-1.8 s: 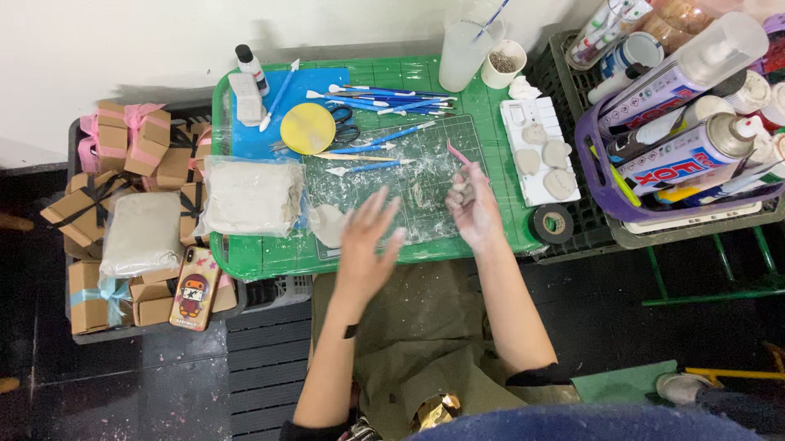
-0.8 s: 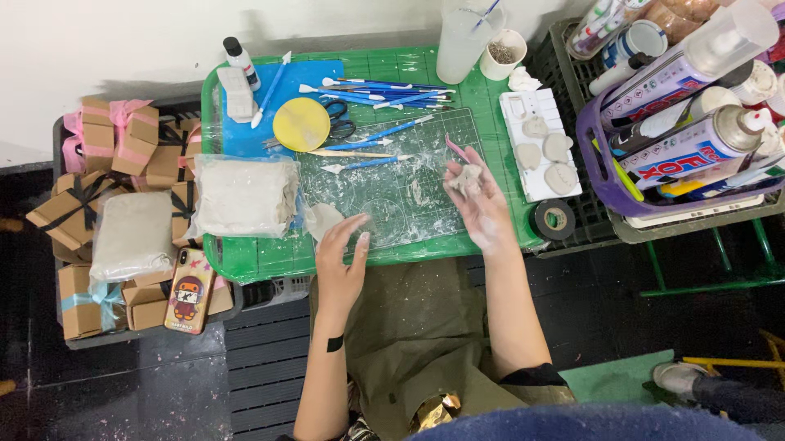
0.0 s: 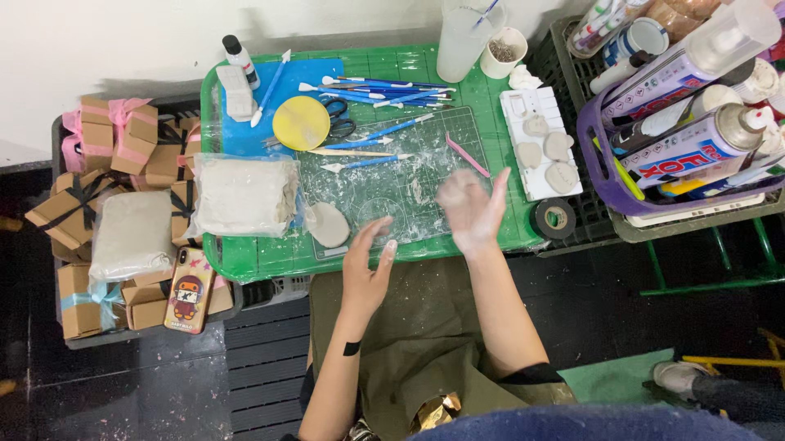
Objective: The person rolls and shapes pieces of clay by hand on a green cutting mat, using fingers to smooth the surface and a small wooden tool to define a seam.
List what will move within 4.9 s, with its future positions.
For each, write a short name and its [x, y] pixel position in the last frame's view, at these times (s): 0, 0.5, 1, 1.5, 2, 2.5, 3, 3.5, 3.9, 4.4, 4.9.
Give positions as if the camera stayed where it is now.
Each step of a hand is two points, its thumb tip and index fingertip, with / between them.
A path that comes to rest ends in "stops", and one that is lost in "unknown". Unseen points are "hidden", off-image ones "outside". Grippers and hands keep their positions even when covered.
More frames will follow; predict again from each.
small grey clay lump: [459, 190] [351, 196] [395, 190] [421, 192] [413, 192] [405, 191] [413, 197] [422, 191] [489, 139] [415, 194] [414, 192]
left hand: [392, 242]/[388, 219] [390, 222]/[376, 202] [397, 205]/[382, 177] [414, 209]/[393, 170] [371, 188]/[364, 167] [365, 195]/[363, 175] [369, 192]/[366, 171] [375, 191]/[370, 168] stops
right hand: [513, 167]/[464, 180] [467, 182]/[459, 173] [431, 217]/[425, 203] [435, 175]/[435, 144] [390, 141]/[407, 104] [413, 137]/[421, 114] [406, 213]/[411, 182] [454, 172]/[455, 149] [473, 150]/[479, 135] [415, 206]/[419, 196] [413, 196]/[428, 171]

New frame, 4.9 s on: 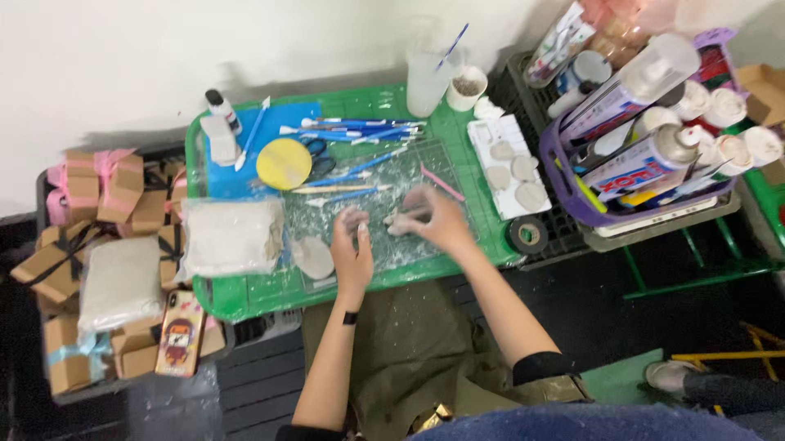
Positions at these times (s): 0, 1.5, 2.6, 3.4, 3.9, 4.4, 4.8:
small grey clay lump: [399, 223] [424, 223] [459, 240] [441, 198] [431, 194] [440, 260] [395, 284]
left hand: [362, 227]/[354, 208] [365, 228]/[358, 210] [353, 272]/[364, 251] [340, 268]/[345, 251] [310, 272]/[318, 257] [358, 283]/[359, 268] [388, 282]/[372, 257]
right hand: [398, 226]/[410, 201] [446, 180]/[433, 223] [491, 213]/[470, 245] [428, 196]/[431, 186] [434, 185]/[430, 174] [462, 240]/[436, 257] [391, 277]/[391, 273]

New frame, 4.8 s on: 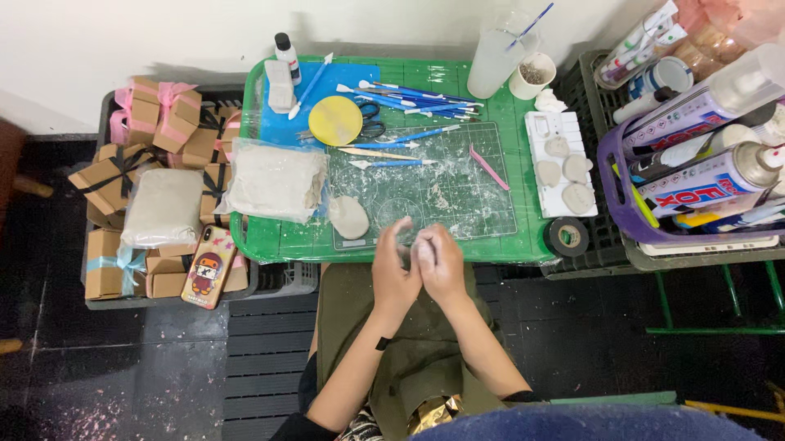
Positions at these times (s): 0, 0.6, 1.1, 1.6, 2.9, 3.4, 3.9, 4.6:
small grey clay lump: [426, 249] [449, 233] [455, 231] [456, 230] [453, 228] [471, 221] [391, 232] [459, 240]
left hand: [418, 247]/[408, 219] [361, 203]/[356, 191] [342, 181]/[334, 174] [338, 181]/[336, 180] [457, 238]/[453, 229] [392, 224]/[378, 203] [369, 209]/[388, 241] [412, 219]/[425, 204]
right hand: [422, 242]/[422, 239] [447, 224]/[438, 232] [455, 219]/[445, 227] [456, 217]/[446, 226] [466, 215]/[445, 220] [481, 206]/[464, 232] [473, 218]/[444, 206] [476, 220]/[463, 240]

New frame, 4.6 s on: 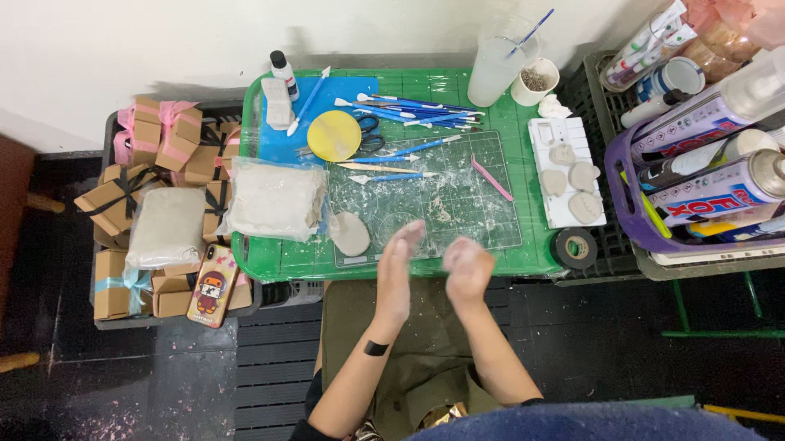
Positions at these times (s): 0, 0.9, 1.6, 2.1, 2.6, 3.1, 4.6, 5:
small grey clay lump: [461, 257] [454, 263] [404, 263] [468, 264] [396, 263] [457, 263] [405, 262] [426, 270]
left hand: [412, 240]/[425, 222] [452, 273]/[435, 226] [380, 241]/[407, 281] [421, 256]/[429, 229] [377, 238]/[403, 265] [446, 276]/[442, 244] [383, 240]/[409, 240] [419, 255]/[431, 255]
right hand: [478, 237]/[466, 257] [474, 226]/[468, 263] [465, 241]/[436, 235] [489, 236]/[472, 274] [476, 245]/[447, 243] [471, 241]/[458, 255] [447, 262]/[432, 235] [456, 234]/[429, 223]

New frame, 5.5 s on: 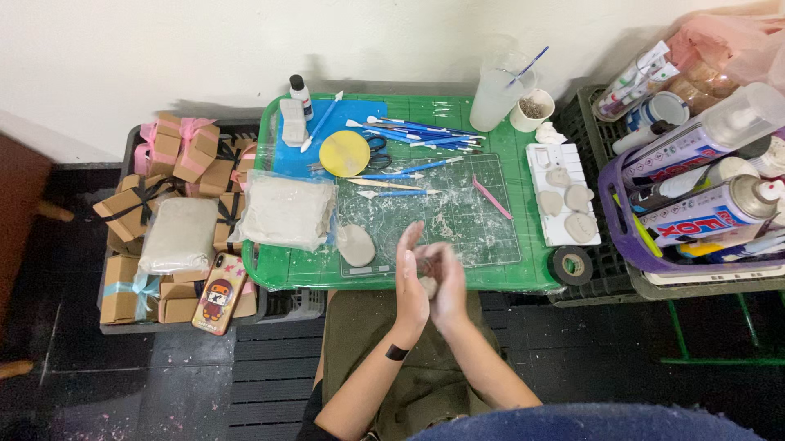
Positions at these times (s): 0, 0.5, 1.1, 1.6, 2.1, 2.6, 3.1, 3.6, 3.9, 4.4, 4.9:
small grey clay lump: [428, 285] [432, 278] [432, 266] [437, 261] [452, 263] [470, 256] [468, 258] [465, 258] [465, 260] [453, 262] [446, 250]
flat oval clay piece: [355, 245] [355, 245] [355, 245] [355, 245] [355, 245] [357, 243] [362, 246] [379, 237] [371, 232] stops
left hand: [407, 250]/[416, 225] [362, 253]/[379, 215] [397, 245]/[439, 236] [434, 249]/[439, 238] [439, 276]/[435, 247] [376, 260]/[342, 220] [376, 265]/[357, 222] [390, 262]/[384, 206] [392, 257]/[369, 201] [383, 251]/[345, 211] [371, 253]/[344, 223]
right hand: [450, 247]/[433, 260] [450, 256]/[437, 271] [437, 289]/[430, 255] [467, 250]/[449, 233] [472, 242]/[457, 258] [483, 239]/[472, 252] [478, 240]/[468, 254] [475, 242]/[465, 253] [475, 243]/[466, 255] [461, 245]/[453, 258] [441, 247]/[436, 242]

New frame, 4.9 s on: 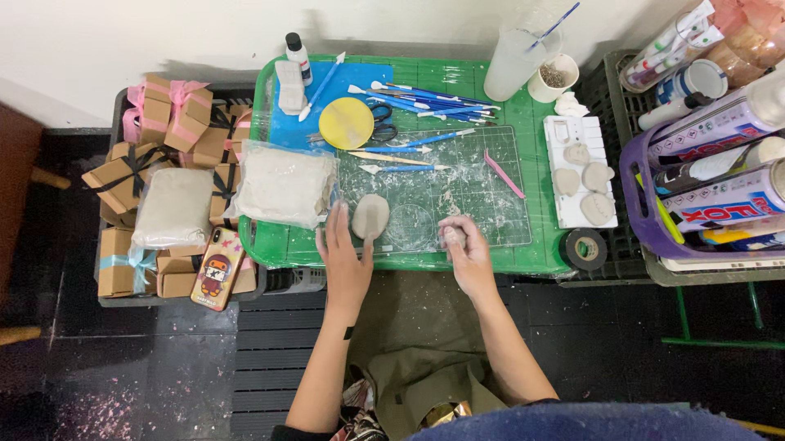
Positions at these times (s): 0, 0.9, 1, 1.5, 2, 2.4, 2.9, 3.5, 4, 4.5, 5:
small grey clay lump: [453, 235] [457, 236] [457, 236] [457, 235] [456, 236] [459, 235] [441, 240] [458, 235] [408, 247] [473, 245] [416, 246]
left hand: [373, 238]/[345, 206] [382, 238]/[331, 201] [384, 239]/[328, 202] [381, 252]/[335, 223] [377, 250]/[326, 218] [375, 251]/[327, 218] [393, 228]/[363, 194] [420, 244]/[396, 209] [399, 219]/[414, 248] [441, 256]/[435, 222] [403, 220]/[415, 243]
right hand: [447, 232]/[443, 226] [450, 233]/[446, 226] [450, 233]/[446, 225] [450, 232]/[447, 224] [450, 233]/[447, 226] [455, 227]/[448, 224] [433, 244]/[438, 227] [467, 213]/[457, 242] [478, 228]/[453, 217] [494, 223]/[475, 246] [507, 244]/[488, 211]

